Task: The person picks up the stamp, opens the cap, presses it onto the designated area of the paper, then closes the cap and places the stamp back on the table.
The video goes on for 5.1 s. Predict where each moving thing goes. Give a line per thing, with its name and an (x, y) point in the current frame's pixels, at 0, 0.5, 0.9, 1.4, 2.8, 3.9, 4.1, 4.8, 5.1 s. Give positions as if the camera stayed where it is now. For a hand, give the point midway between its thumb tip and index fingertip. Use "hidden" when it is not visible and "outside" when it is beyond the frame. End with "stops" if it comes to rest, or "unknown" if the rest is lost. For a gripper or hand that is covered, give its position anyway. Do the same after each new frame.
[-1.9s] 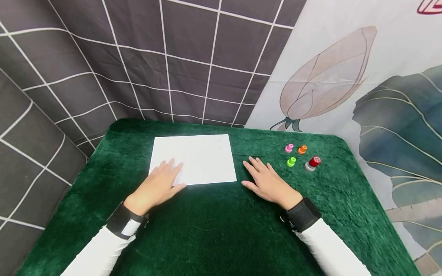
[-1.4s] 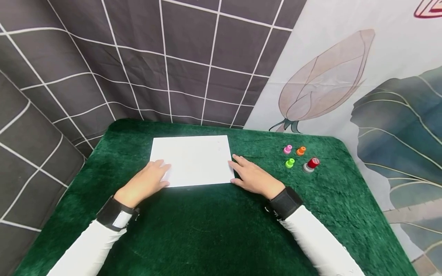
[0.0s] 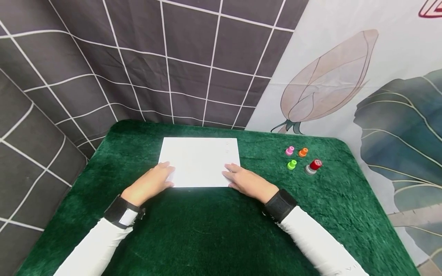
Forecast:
white paper sheet: (200, 162) (210, 162) (219, 162) (229, 162) (242, 162) stops
pink stamp: (290, 151) (290, 151) (290, 151) (290, 151) (290, 151) (288, 151) (289, 151) (272, 146) (256, 151)
pink stamp cap: (289, 153) (289, 153) (289, 153) (289, 153) (289, 153) (287, 154) (288, 154) (268, 147) (250, 151)
left hand: (175, 176) (187, 176) (196, 176) (207, 176) (220, 177) (213, 176) (212, 175) (209, 158) (218, 155)
right hand: (229, 179) (239, 180) (247, 181) (258, 182) (272, 172) (291, 153) (291, 152) (275, 147) (258, 154)

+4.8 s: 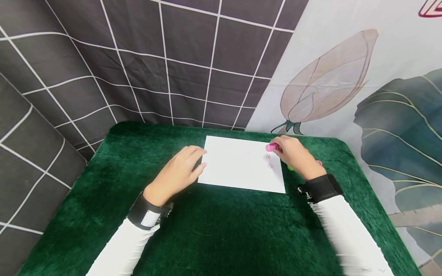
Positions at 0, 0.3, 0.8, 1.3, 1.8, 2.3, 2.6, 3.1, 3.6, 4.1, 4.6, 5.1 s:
pink stamp: (272, 147) (256, 153) (238, 162) (235, 164) (234, 164) (236, 162) (228, 164) (213, 166) (210, 170) (210, 171) (209, 171) (210, 168)
pink stamp cap: (268, 148) (250, 153) (232, 162) (228, 163) (227, 163) (203, 146) (194, 143) (189, 140) stops
left hand: (209, 160) (219, 156) (231, 160) (232, 162) (232, 161) (207, 145) (199, 143) (194, 140) stops
right hand: (275, 148) (258, 155) (240, 165) (237, 166) (237, 165) (237, 164) (229, 166) (214, 167) stops

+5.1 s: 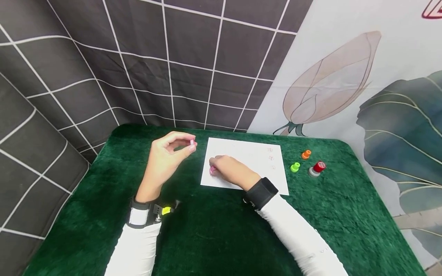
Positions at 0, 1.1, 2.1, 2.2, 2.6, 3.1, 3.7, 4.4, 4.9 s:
pink stamp: (213, 170) (240, 162) (240, 166) (240, 165) (235, 165) (229, 162) (196, 147) (168, 147) (163, 147)
pink stamp cap: (192, 143) (224, 159) (231, 165) (232, 165) (228, 166) (224, 163) (193, 148) (167, 149) (164, 151)
left hand: (197, 142) (227, 161) (234, 165) (235, 165) (237, 166) (231, 163) (198, 146) (168, 147) (164, 149)
right hand: (214, 170) (242, 166) (241, 169) (240, 168) (238, 167) (236, 166) (249, 162) (284, 149) (291, 155)

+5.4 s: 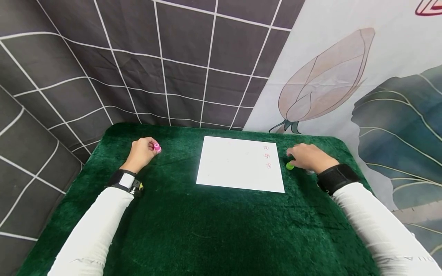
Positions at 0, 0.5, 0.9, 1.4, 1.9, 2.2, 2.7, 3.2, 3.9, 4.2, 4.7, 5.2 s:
lime green stamp: (290, 165) (291, 164) (283, 157) (269, 153) (257, 159) (251, 160) (248, 162) (247, 164) (245, 165) (250, 166) (263, 158) (245, 165)
lime green stamp cap: (289, 167) (289, 167) (281, 159) (265, 154) (250, 160) (244, 160) (241, 161) (239, 162) (238, 163) (236, 164) (211, 148) (199, 142)
left hand: (159, 148) (159, 145) (159, 138) (187, 138) (228, 155) (240, 159) (242, 161) (239, 162) (240, 163) (236, 162) (211, 147) (200, 142)
right hand: (292, 162) (294, 164) (288, 157) (274, 153) (261, 161) (254, 162) (250, 164) (247, 166) (245, 166) (250, 166) (260, 159) (245, 166)

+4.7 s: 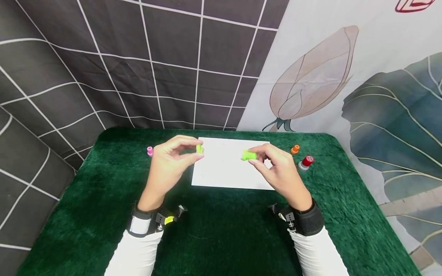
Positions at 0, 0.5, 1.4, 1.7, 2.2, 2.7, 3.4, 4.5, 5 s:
lime green stamp: (250, 156) (236, 164) (221, 172) (221, 172) (220, 172) (221, 172) (236, 153) (229, 160) (229, 161)
lime green stamp cap: (199, 149) (188, 143) (184, 141) (184, 141) (185, 142) (184, 141) (188, 142) (222, 159) (222, 162)
left hand: (203, 148) (192, 143) (187, 141) (189, 141) (190, 142) (188, 141) (193, 142) (226, 161) (227, 162)
right hand: (252, 158) (238, 166) (223, 172) (223, 173) (223, 173) (222, 173) (237, 154) (234, 161) (233, 163)

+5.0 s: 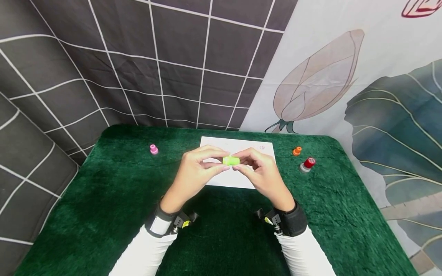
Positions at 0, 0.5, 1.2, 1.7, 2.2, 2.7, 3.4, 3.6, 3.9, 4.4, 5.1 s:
lime green stamp: (233, 161) (226, 162) (199, 148) (183, 146) (179, 148) (180, 151) stops
lime green stamp cap: (226, 161) (220, 163) (196, 149) (182, 147) (180, 151) (181, 154) stops
left hand: (231, 162) (229, 164) (203, 148) (187, 146) (183, 148) (184, 152) (183, 146) (183, 146) (188, 149) (204, 166) (212, 181)
right hand: (237, 163) (232, 163) (234, 159) (237, 163) (245, 169) (253, 173) (284, 150) (292, 146) (296, 145) (301, 149) (299, 149)

